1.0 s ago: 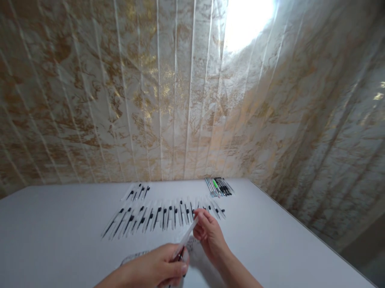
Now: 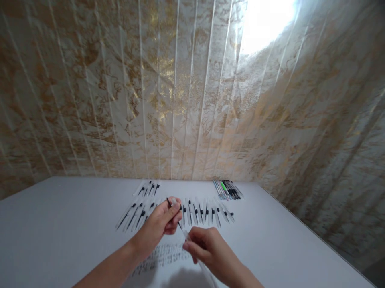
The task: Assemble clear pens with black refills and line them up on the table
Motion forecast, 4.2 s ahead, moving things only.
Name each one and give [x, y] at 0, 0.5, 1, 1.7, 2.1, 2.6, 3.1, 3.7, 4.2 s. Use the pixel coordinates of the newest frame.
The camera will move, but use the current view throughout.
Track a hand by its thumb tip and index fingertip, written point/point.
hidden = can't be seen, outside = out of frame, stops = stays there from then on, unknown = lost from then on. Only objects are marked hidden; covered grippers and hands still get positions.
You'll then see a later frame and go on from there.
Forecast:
clear pen barrel: [197, 256] [186, 259] [177, 256] [202, 228] [200, 228] [195, 233] [196, 238] [199, 246] [199, 244]
black pen refill: [176, 216] [181, 228] hidden hidden hidden hidden hidden hidden hidden
small black pen end cap: hidden [183, 215] [174, 197] [186, 211] [184, 215] [184, 222] [186, 219] [187, 215] [189, 214]
left hand: [182, 200]/[179, 208] [194, 217]/[189, 225] [175, 192]/[175, 198] [187, 210]/[184, 213] [190, 210]/[182, 222] [188, 217]/[186, 225] [191, 214]/[184, 225] [190, 212]/[187, 218] [188, 210]/[192, 212]
right hand: [183, 247]/[191, 259] [179, 258]/[181, 263] [169, 262]/[168, 269] [195, 224]/[199, 229] [194, 229]/[194, 232] [191, 228]/[190, 241] [190, 227]/[187, 241] [193, 223]/[187, 236] [193, 223]/[187, 236]

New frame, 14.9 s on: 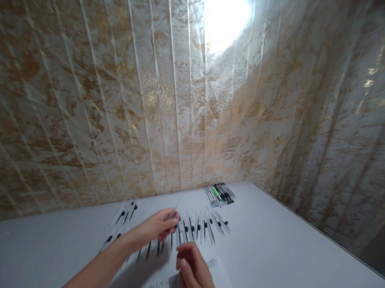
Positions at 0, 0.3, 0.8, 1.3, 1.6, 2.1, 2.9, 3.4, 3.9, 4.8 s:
clear pen barrel: [173, 214] [178, 266] [176, 273] [177, 278] [178, 281] [166, 266] [176, 267] [177, 269] [179, 276] [176, 274]
black pen refill: [173, 217] [180, 270] [178, 272] [201, 236] [183, 258] hidden hidden hidden hidden hidden
small black pen end cap: hidden hidden outside outside [178, 283] [176, 271] [185, 249] [185, 257] hidden hidden
left hand: [181, 219]/[176, 226] [189, 282]/[187, 284] outside unknown

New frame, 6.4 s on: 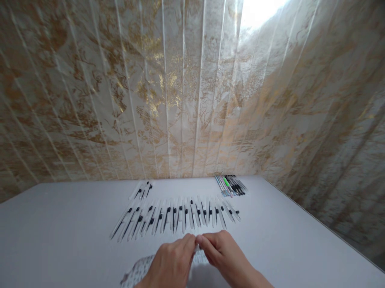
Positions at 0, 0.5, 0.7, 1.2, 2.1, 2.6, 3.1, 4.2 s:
clear pen barrel: [196, 245] [195, 245] [196, 243] [206, 238] [234, 255] [232, 257] [231, 256] [240, 258]
left hand: [189, 251]/[195, 259] [185, 248]/[192, 256] [187, 246]/[192, 255] [190, 247]/[194, 255] [184, 247]/[190, 249] [185, 246]/[191, 250] [186, 245]/[191, 249] [178, 221]/[188, 232]
right hand: [196, 234]/[210, 260] [194, 238]/[208, 259] [196, 234]/[211, 255] [197, 238]/[203, 252] [214, 255]/[218, 260] [214, 259]/[218, 264] [213, 256]/[218, 262] [217, 247]/[212, 245]

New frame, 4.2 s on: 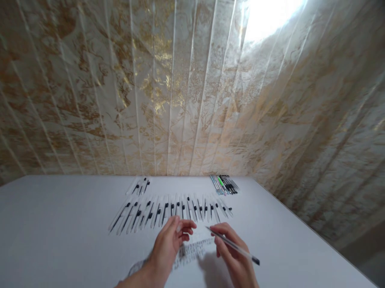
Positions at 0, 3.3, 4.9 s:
left hand: [177, 215]/[186, 224] [151, 185]/[151, 186] [165, 180]/[162, 178]

